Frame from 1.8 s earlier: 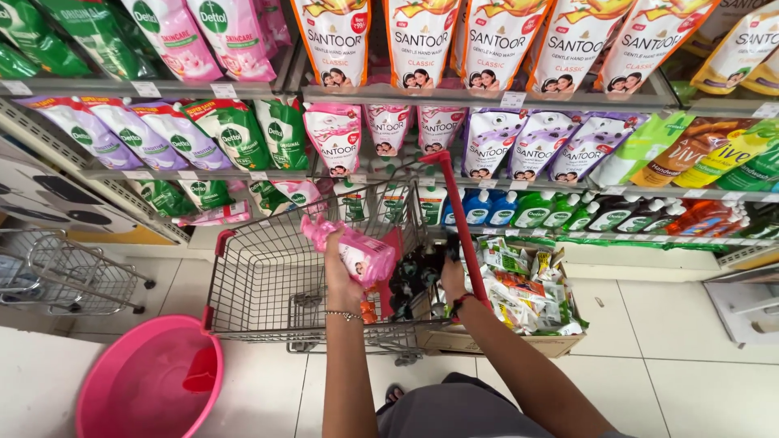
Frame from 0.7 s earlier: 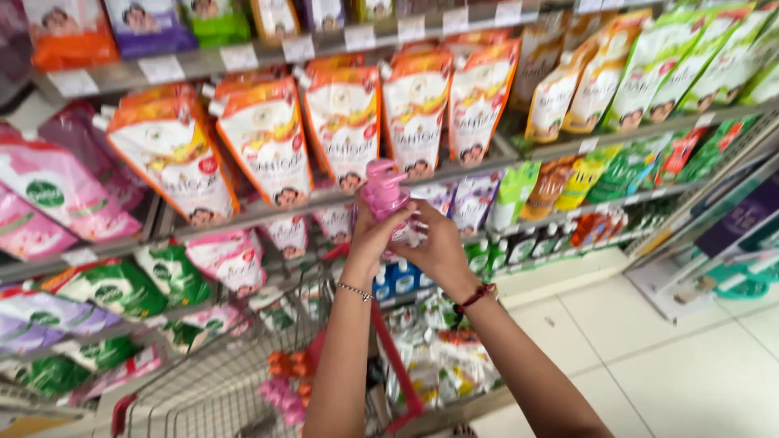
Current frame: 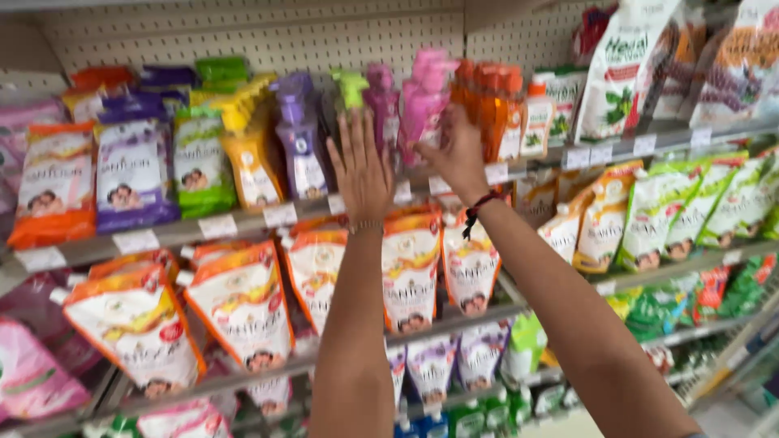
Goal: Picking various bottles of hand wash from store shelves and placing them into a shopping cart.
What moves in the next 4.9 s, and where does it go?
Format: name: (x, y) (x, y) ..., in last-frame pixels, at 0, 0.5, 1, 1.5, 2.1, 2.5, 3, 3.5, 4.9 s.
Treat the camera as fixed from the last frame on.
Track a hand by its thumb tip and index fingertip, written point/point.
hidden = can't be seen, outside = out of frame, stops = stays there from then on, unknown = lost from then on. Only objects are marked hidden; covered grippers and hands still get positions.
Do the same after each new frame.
pink hand wash pump bottles: (425, 112) (400, 117) (393, 115) (392, 109) (391, 135) (391, 135) hidden hidden hidden
left hand: (385, 146)/(364, 111) (390, 152)/(371, 111) (387, 153)/(366, 113) (387, 152)/(368, 111) (379, 198)/(366, 158) outside/(234, 434) outside outside outside
right hand: (411, 137)/(438, 103) (393, 135)/(412, 110) (389, 146)/(411, 128) (386, 148)/(413, 130) (426, 202)/(420, 172) (301, 433)/(294, 419) outside outside outside

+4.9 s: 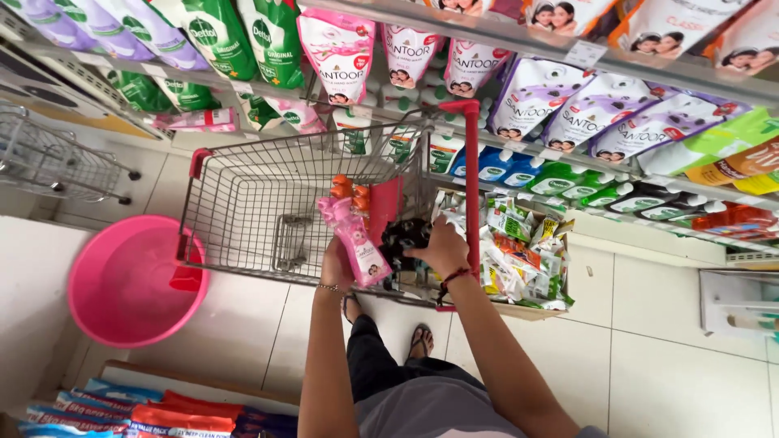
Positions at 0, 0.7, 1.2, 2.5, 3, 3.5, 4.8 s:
pink hand wash pump bottles: (360, 249) (436, 159) (506, 224) (498, 257) (484, 221) (479, 218) (376, 253)
black patterned cloth: (408, 241) (479, 264) (591, 233) (575, 243) (591, 244) (557, 257) (432, 230)
left hand: (336, 235)/(355, 229) (417, 197)/(444, 184) (532, 264)/(512, 202) (530, 298)/(533, 246) (530, 256)/(499, 225) (511, 253)/(502, 221) (405, 260)/(388, 249)
right hand: (404, 256)/(441, 228) (464, 304)/(473, 261) (569, 239)/(625, 196) (560, 254)/(609, 212) (583, 243)/(604, 225) (532, 252)/(552, 228) (444, 218)/(450, 196)

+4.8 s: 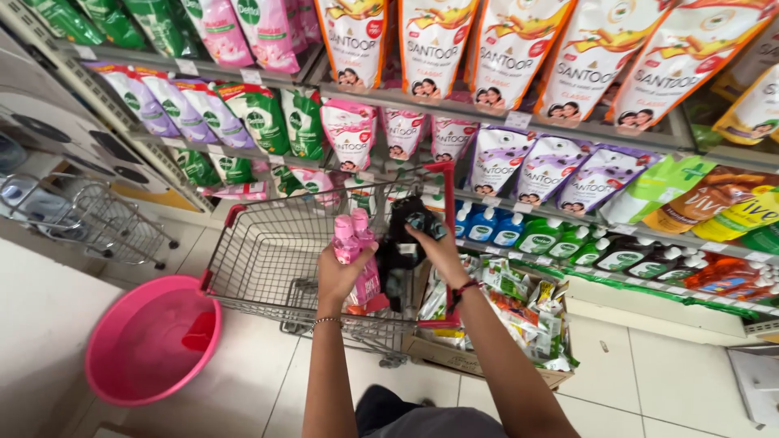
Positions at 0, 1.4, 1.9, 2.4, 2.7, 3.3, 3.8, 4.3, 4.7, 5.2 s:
pink hand wash pump bottles: (357, 255) (367, 242) (556, 103) outside outside outside outside outside outside outside
black patterned cloth: (405, 243) (409, 275) hidden hidden hidden hidden hidden hidden hidden hidden
left hand: (374, 248)/(364, 244) (388, 241)/(380, 236) (582, 111)/(560, 88) outside outside outside outside stops
right hand: (412, 229)/(419, 218) (413, 265)/(422, 264) (533, 159)/(575, 115) outside outside outside outside outside outside outside

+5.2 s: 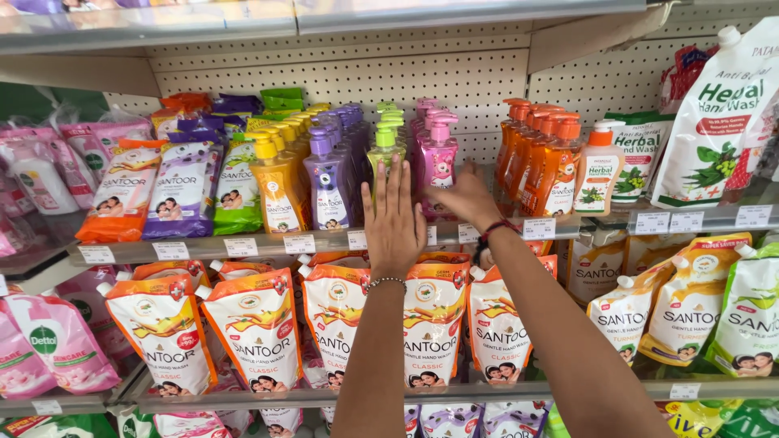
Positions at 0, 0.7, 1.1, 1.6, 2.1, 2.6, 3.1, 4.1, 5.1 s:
pink hand wash pump bottles: (439, 158) (407, 217) hidden hidden hidden hidden hidden hidden hidden
left hand: (418, 205)/(401, 162) (296, 366)/(264, 335) outside outside outside outside outside outside outside
right hand: (429, 191)/(466, 168) (334, 351)/(331, 338) outside outside outside outside outside outside outside

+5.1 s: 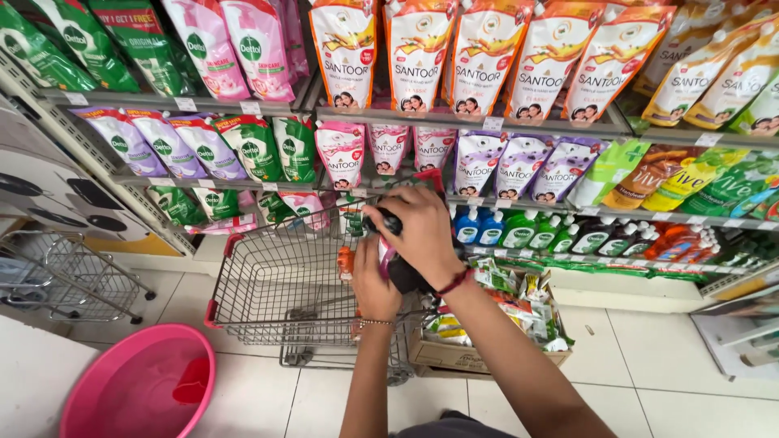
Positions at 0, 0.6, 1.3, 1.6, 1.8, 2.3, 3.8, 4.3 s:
pink hand wash pump bottles: (386, 253) (386, 259) (392, 269) (394, 277) (399, 274) (395, 279) (375, 247) (346, 257)
black patterned cloth: (399, 249) (404, 245) (418, 242) (447, 222) (423, 278) (430, 270) (398, 268) (395, 285)
left hand: (400, 253)/(376, 232) (386, 272)/(377, 242) (387, 257)/(389, 246) (384, 269)/(389, 258) (387, 264)/(391, 252) (380, 265)/(395, 269) (385, 252)/(395, 256) (372, 255)/(332, 251)
right hand: (365, 214)/(381, 212) (390, 250)/(391, 237) (431, 225)/(428, 226) (473, 189)/(466, 189) (397, 258)/(403, 237) (405, 262)/(409, 243) (397, 245)/(401, 223) (403, 258)/(395, 263)

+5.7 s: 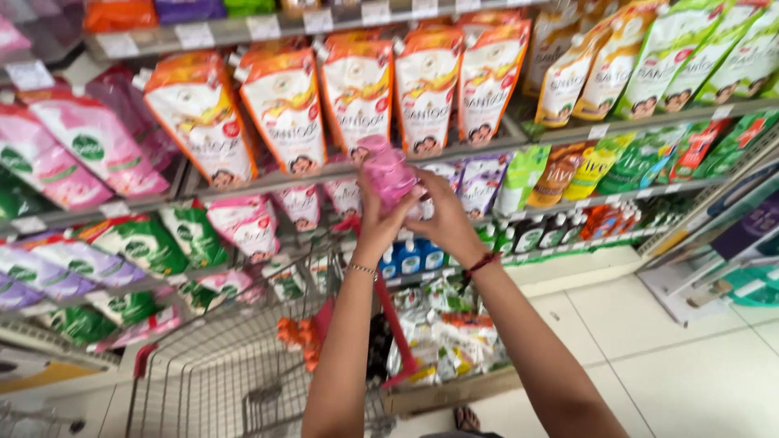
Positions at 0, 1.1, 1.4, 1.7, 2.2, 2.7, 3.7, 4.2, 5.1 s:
pink hand wash pump bottles: (389, 179) outside outside outside outside outside outside stops
left hand: (416, 192)/(370, 157) outside outside outside outside outside outside outside outside
right hand: (403, 222)/(410, 169) outside outside outside outside outside outside outside outside

